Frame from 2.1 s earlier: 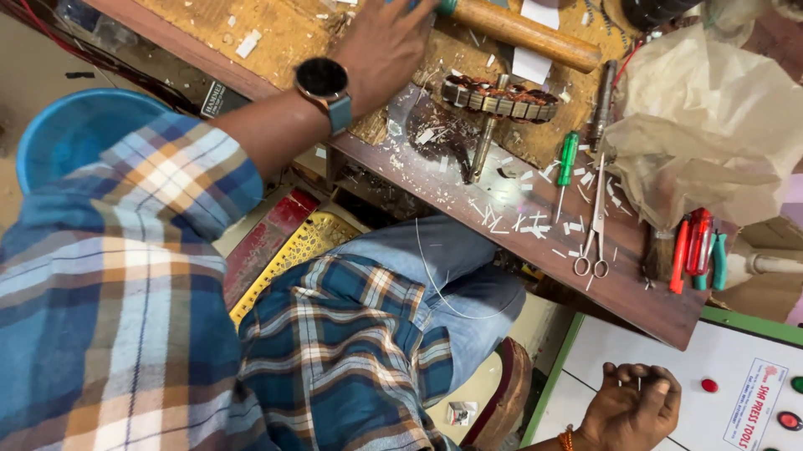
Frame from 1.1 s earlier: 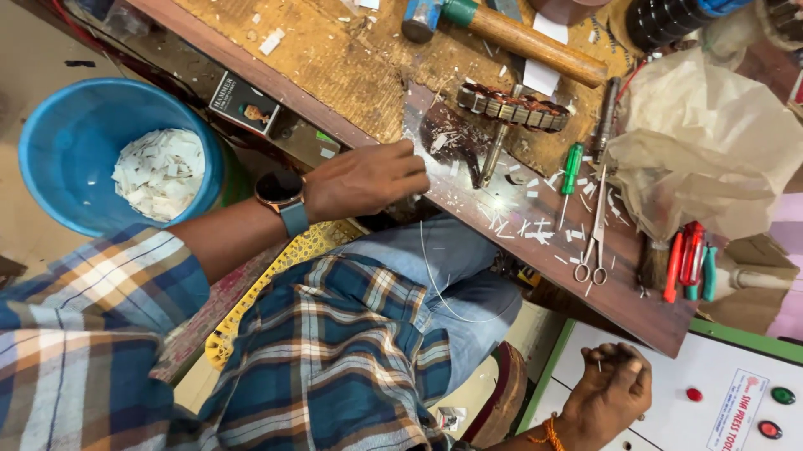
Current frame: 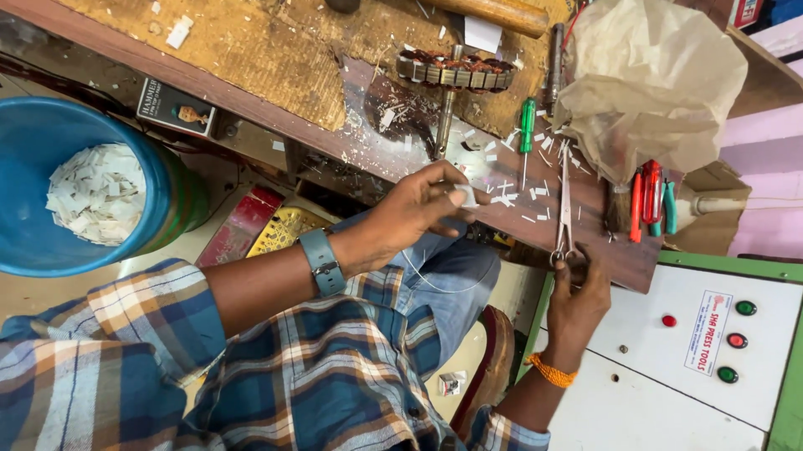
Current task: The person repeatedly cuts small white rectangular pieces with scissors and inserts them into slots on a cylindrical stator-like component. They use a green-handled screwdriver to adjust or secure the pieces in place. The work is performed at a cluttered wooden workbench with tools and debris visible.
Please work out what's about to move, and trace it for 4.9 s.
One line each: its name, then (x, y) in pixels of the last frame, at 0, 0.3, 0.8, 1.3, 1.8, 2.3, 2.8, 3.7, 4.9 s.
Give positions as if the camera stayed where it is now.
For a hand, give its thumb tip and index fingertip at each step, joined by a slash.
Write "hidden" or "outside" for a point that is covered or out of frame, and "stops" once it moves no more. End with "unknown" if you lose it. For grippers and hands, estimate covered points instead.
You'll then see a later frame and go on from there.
steel scissors: (565, 215) (560, 261) (549, 252) (471, 225) (469, 217) (469, 205) (467, 209) (564, 222) (486, 233)
small white insulation paper piece: (465, 195) (487, 216) (448, 139) (470, 182) (474, 175) (468, 162) (463, 161) hidden (495, 185)
left hand: (462, 196)/(467, 192) (479, 215)/(482, 209) (451, 144)/(450, 143) (469, 170)/(465, 170) (474, 161)/(471, 164) (469, 147)/(462, 156) (461, 148)/(459, 153) (471, 234)/(474, 225) (493, 179)/(490, 176)
right hand: (559, 262)/(585, 249) (537, 287)/(562, 258) (516, 295)/(480, 260) (433, 285)/(445, 289) (431, 269)/(457, 285) (448, 279)/(438, 277) (447, 268)/(431, 268) (479, 241)/(493, 220) (454, 293)/(432, 258)

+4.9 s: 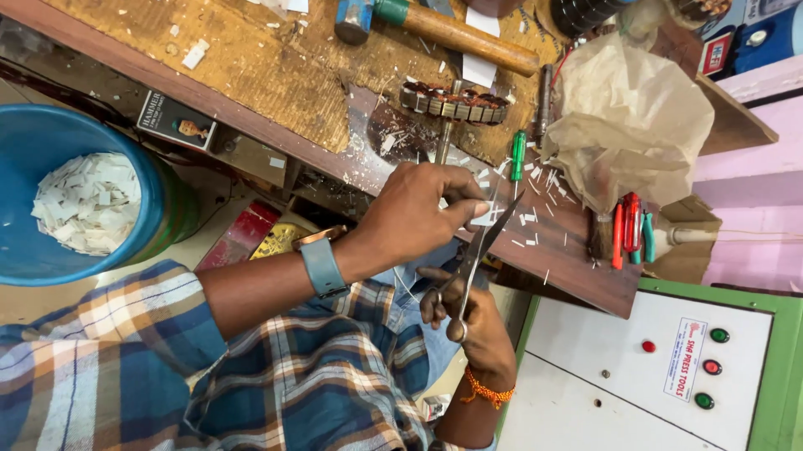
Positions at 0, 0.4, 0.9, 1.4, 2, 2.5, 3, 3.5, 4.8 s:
steel scissors: (474, 258) (468, 248) (461, 239) (499, 236) (469, 252) (463, 249) (463, 249) (550, 235) (548, 226)
small white insulation paper piece: (484, 214) (475, 209) (469, 199) (486, 173) (495, 187) (486, 191) (483, 192) (467, 221) hidden
left hand: (483, 208)/(480, 205) (473, 198)/(468, 207) (462, 188)/(460, 198) (476, 172)/(472, 175) (488, 181)/(489, 179) (483, 182)/(479, 193) (481, 181)/(477, 190) (457, 220)/(465, 207) (511, 272)/(508, 274)
right hand: (443, 316)/(422, 280) (446, 316)/(444, 310) (446, 312)/(429, 294) (481, 295)/(450, 277) (430, 308)/(426, 283) (428, 310)/(425, 295) (428, 312)/(425, 308) (525, 276)/(546, 252) (514, 281)/(527, 270)

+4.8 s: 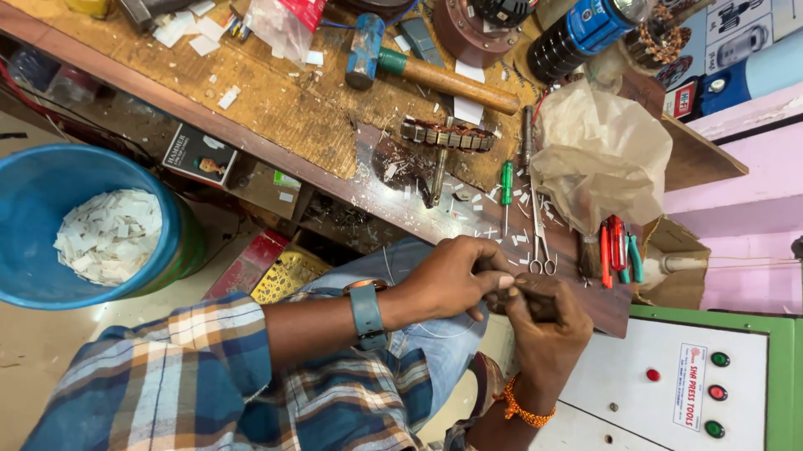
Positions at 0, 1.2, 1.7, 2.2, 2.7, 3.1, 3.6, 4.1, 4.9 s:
left hand: (508, 281)/(506, 284) (495, 256)/(500, 237) (504, 257)/(510, 240) (532, 282)/(529, 286) (523, 268)/(510, 257) (502, 265)/(502, 243) (506, 262)/(510, 241) (504, 274)/(509, 252) (495, 283)/(508, 251)
right hand: (512, 291)/(524, 281) (523, 264)/(528, 240) (512, 260)/(525, 254) (529, 290)/(548, 293) (526, 273)/(540, 273) (531, 259)/(532, 255) (522, 257)/(522, 253) (516, 268)/(525, 260) (517, 291)/(511, 266)

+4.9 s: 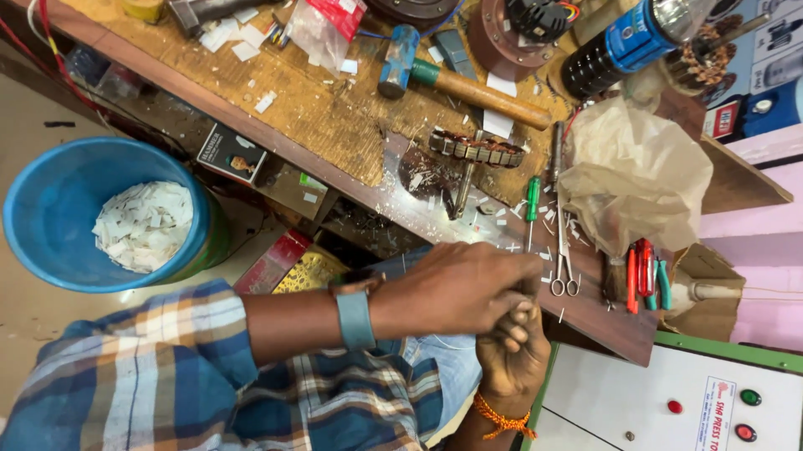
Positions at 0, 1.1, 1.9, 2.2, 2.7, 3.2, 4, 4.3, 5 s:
copper-wound stator on shaft: (477, 149) (513, 164) (519, 172) (524, 171) (523, 171) (524, 171) (508, 171) (503, 166) (503, 163)
left hand: (516, 307)/(531, 276) (524, 192)/(536, 162) (503, 176)/(514, 161) (509, 179)/(516, 160) (502, 167)/(515, 158) (501, 162)/(518, 156) (508, 189)/(530, 165) (503, 193)/(520, 141) (503, 186)/(503, 147)
right hand: (537, 315)/(532, 288) (558, 197)/(571, 198) (530, 191)/(538, 191) (527, 192)/(532, 193) (532, 191)/(532, 188) (528, 195)/(527, 184) (505, 167)/(538, 151) (509, 182)/(534, 157) (513, 181)/(531, 162)

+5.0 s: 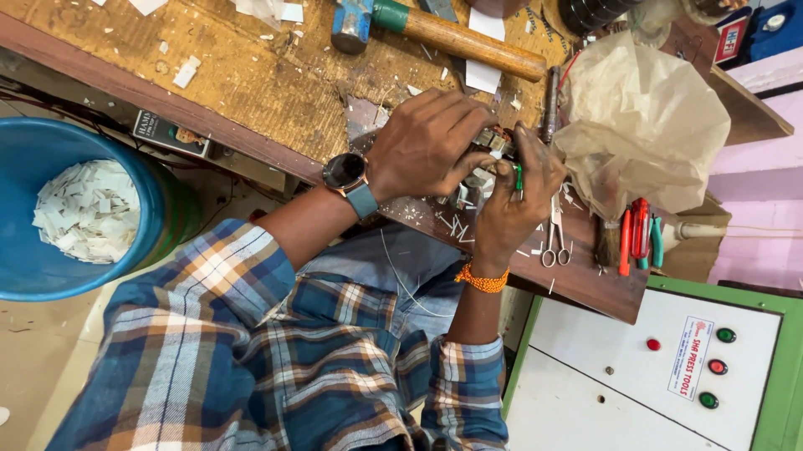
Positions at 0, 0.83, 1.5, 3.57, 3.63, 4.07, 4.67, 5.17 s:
copper-wound stator on shaft: (487, 138) (490, 137) (499, 135) (493, 133) (493, 132) (498, 128) (476, 121) (476, 121)
small white insulation paper piece: hidden hidden hidden hidden hidden hidden (483, 30) (467, 229)
left hand: (488, 159)/(487, 112) (482, 158)/(493, 109) (454, 135)/(512, 104) unknown
right hand: (499, 157)/(519, 131) (491, 157)/(531, 133) (490, 177)/(514, 147) (505, 177)/(523, 144) (505, 177)/(522, 145) (507, 177)/(520, 149) (537, 188)/(549, 174) (471, 236)/(475, 225)

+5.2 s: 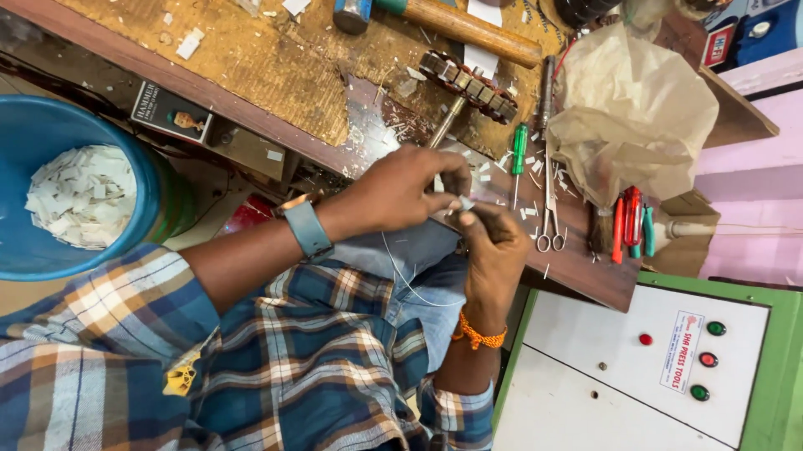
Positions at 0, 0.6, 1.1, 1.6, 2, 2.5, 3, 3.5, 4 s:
steel scissors: (550, 207) (550, 207) (543, 236) (524, 259) (497, 249) (497, 244) (498, 236) (489, 238) (565, 256)
small white insulation paper piece: (462, 205) (483, 241) (501, 252) (520, 218) (511, 221) (509, 217) (505, 214) (497, 208) (486, 255)
left hand: (459, 205)/(460, 189) (486, 251)/(494, 239) (500, 257)/(509, 250) (519, 221)/(523, 211) (517, 211)/(510, 209) (512, 205)/(506, 204) (511, 203)/(502, 203) (499, 193)/(498, 194) (483, 252)/(490, 238)
right hand: (466, 214)/(469, 203) (546, 255)/(548, 260) (530, 283)/(560, 260) (474, 307)/(471, 278) (468, 324)/(439, 281) (456, 301)/(447, 289) (469, 322)/(452, 301) (457, 302)/(444, 300) (493, 264)/(505, 242)

